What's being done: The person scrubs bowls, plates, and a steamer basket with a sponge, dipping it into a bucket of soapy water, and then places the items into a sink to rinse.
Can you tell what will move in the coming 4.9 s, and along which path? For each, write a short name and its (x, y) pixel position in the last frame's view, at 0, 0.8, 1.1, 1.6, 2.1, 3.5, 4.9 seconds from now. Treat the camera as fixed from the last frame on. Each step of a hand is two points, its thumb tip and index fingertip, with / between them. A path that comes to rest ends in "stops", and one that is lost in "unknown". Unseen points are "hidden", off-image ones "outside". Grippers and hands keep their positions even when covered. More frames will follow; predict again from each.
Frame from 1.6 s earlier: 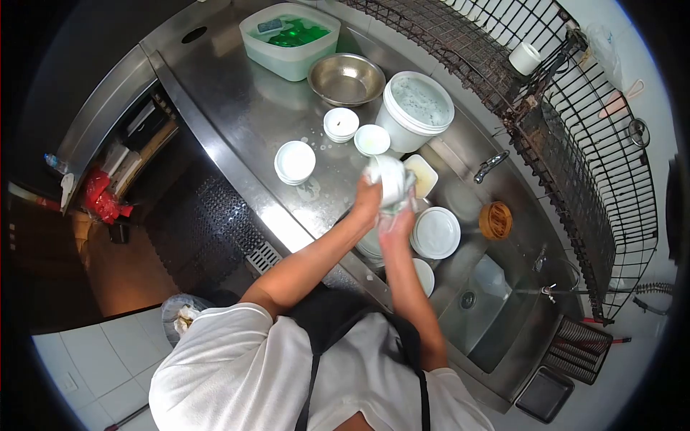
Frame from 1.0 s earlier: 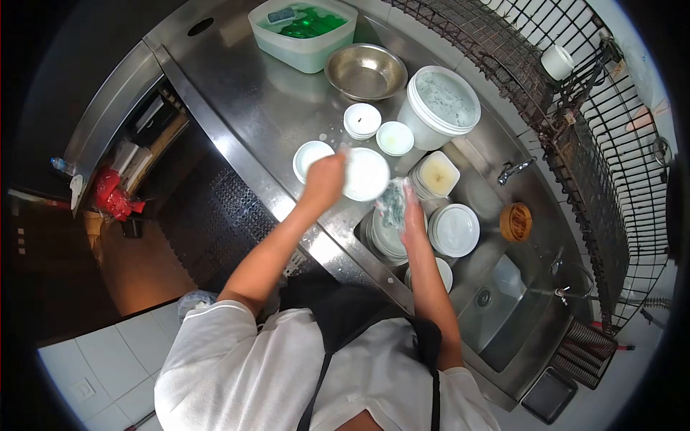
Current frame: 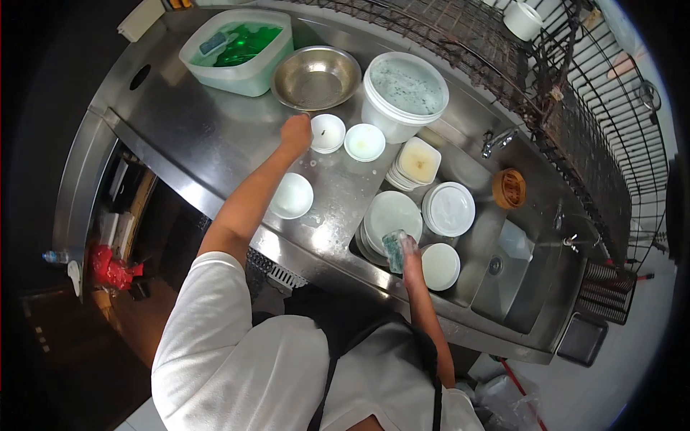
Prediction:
green and blue sponge: (395, 250) (424, 268) (460, 279) (547, 240) (544, 229) (454, 245) (413, 225)
small white bowl with dark speck: (327, 131) (339, 133) (448, 181) (426, 226) (408, 249) (454, 248) (396, 216)
left hand: (305, 129)/(303, 125) (321, 131)/(323, 128) (435, 171)/(438, 163) (413, 232)/(409, 214) (395, 254)/(388, 238) (456, 261)/(457, 239) (397, 212)/(403, 204)
right hand: (404, 235)/(397, 236) (437, 257)/(429, 254) (464, 269)/(465, 262) (563, 231)/(555, 231) (556, 218)/(553, 220) (457, 254)/(455, 245) (418, 229)/(414, 213)

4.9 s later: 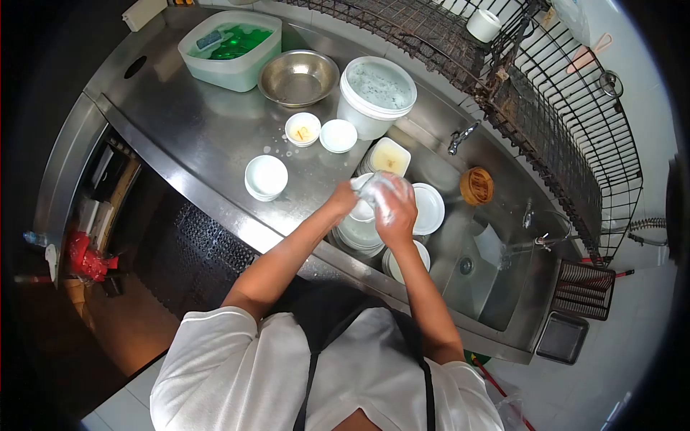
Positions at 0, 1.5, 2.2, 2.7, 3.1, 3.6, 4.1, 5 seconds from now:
green and blue sponge: (377, 194) (372, 243) (378, 263) (373, 262) (375, 266) (434, 210) (448, 211) (401, 201)
small white bowl with dark speck: (364, 197) (268, 173) stops
small white bowl with orange stain: (303, 128) (303, 128) (304, 129) (306, 121) (394, 172) (412, 209) (394, 199) (397, 206)
left hand: (365, 192)/(371, 186) (257, 150)/(254, 146) (288, 118)/(290, 113) (292, 117)/(293, 118) (388, 165)/(395, 155) (406, 202)/(412, 193) (379, 199)/(382, 186) (395, 207)/(396, 189)
right hand: (382, 199)/(378, 182) (385, 234)/(377, 231) (389, 258)/(383, 253) (384, 256)/(380, 251) (386, 259)/(380, 254) (435, 226)/(437, 210) (441, 231)/(442, 224) (407, 211)/(406, 202)

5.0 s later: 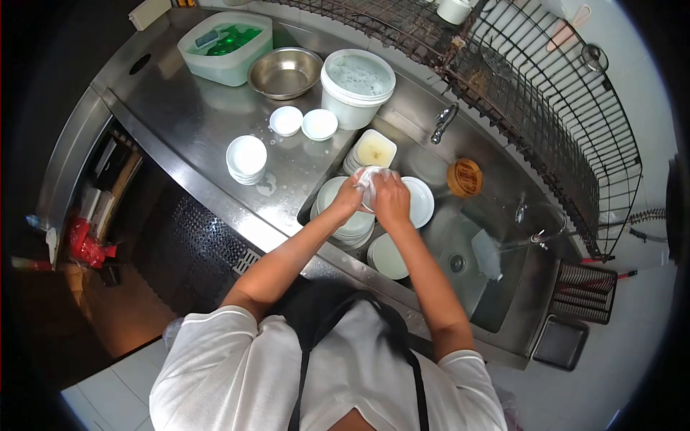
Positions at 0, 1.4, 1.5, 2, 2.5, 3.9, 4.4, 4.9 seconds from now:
green and blue sponge: (370, 180) (351, 205) (348, 189) (308, 178) (353, 246) (356, 194) (375, 194) (338, 189)
small white bowl with orange stain: (369, 186) (333, 182) (317, 188) (280, 185) stops
small white bowl: (286, 121) (286, 121) (286, 121) (286, 121) (285, 121) (350, 197) (352, 209) (312, 198)
left hand: (366, 188)/(369, 171) (316, 181)/(314, 175) (299, 185)/(298, 181) (274, 112)/(270, 110) (277, 116)/(279, 116) (349, 197)/(349, 189) (345, 204)/(351, 200) (292, 195)/(295, 176)
right hand: (376, 190)/(375, 181) (356, 180)/(354, 177) (332, 189)/(341, 178) (291, 187)/(306, 179) (353, 240)/(356, 236) (359, 197)/(363, 187) (384, 196)/(371, 182) (320, 198)/(331, 176)

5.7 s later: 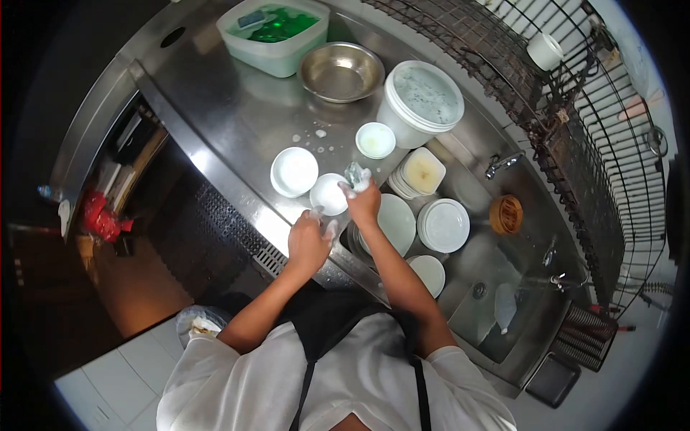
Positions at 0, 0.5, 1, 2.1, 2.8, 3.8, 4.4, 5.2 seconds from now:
green and blue sponge: (357, 176) (441, 97) (428, 97) (464, 232) (444, 235) (439, 195) (396, 189) (401, 229)
small white bowl with greenish residue: (375, 140) (375, 140) (374, 135) (445, 236) (439, 216) (422, 222) (366, 195) (329, 192)
left hand: (332, 220)/(323, 212) (361, 132)/(361, 129) (368, 119)/(369, 111) (454, 231)/(455, 222) (440, 221)/(447, 206) (428, 219)/(433, 215) (355, 181)/(360, 168) (362, 134)/(360, 133)
right hand: (343, 185)/(359, 176) (438, 104)/(448, 88) (426, 97)/(430, 92) (463, 248)/(459, 240) (449, 240)/(451, 226) (446, 203)/(441, 195) (381, 199)/(391, 181) (393, 228)/(402, 220)

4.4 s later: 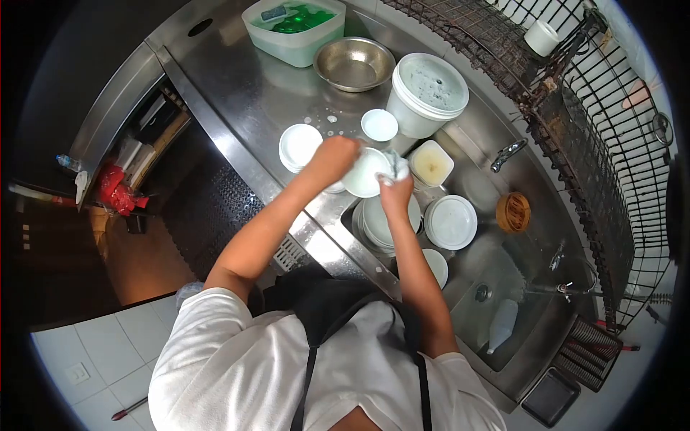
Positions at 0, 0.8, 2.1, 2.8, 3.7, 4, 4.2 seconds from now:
green and blue sponge: (395, 166) (399, 209) (422, 214) (438, 195) (441, 143) (441, 129) (422, 102)
small white bowl with greenish residue: (368, 172) (334, 170) (334, 170) (334, 170) (334, 170) (334, 170) hidden
small white bowl: (379, 125) (382, 127) (426, 213) (416, 212) (397, 182) (370, 168) (346, 166)
left hand: (355, 154)/(360, 143) (370, 120)/(369, 120) (427, 207)/(431, 196) (424, 209)/(425, 207) (378, 175)/(386, 157) (349, 171)/(347, 160) (331, 175)/(327, 168)
right hand: (380, 174)/(391, 158) (391, 206)/(401, 199) (423, 220)/(423, 213) (445, 195)/(439, 183) (421, 182)/(410, 177) (456, 130)/(442, 124) (382, 153)/(389, 143)

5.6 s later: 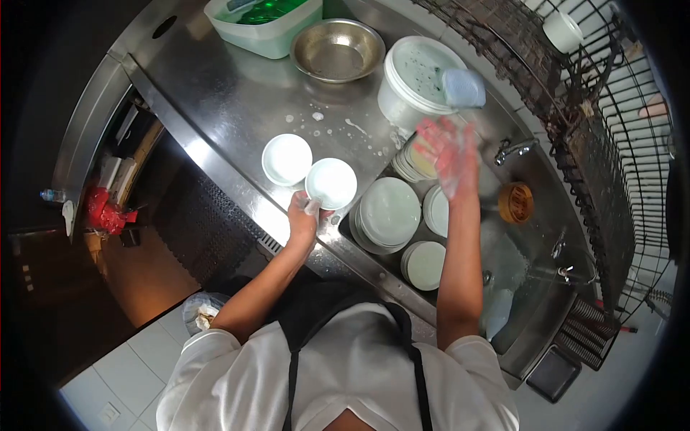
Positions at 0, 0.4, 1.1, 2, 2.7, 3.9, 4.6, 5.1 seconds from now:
green and blue sponge: (463, 88) hidden hidden (434, 82) (434, 82) hidden hidden hidden
small white bowl with dark speck: (287, 158) (287, 158) (287, 158) (320, 158) (511, 317) hidden hidden hidden
small white bowl: (331, 183) (329, 183) (344, 179) hidden hidden hidden hidden hidden
stack of small white bowls: (286, 165) (286, 165) (286, 165) (301, 162) (490, 301) (456, 307) (457, 307) (462, 312)
left hand: (319, 200)/(316, 192) (315, 204)/(308, 197) (329, 208)/(305, 170) (271, 145)/(281, 146) (497, 285)/(486, 271) (466, 292)/(456, 289) (461, 298)/(454, 292) (475, 309)/(466, 307)
right hand: (459, 128)/(434, 119) (339, 171)/(346, 163) (359, 170)/(365, 166) (314, 162)/(306, 158) (511, 318)/(498, 302) (476, 306)/(468, 306) (484, 305)/(473, 306) (484, 310)/(474, 310)

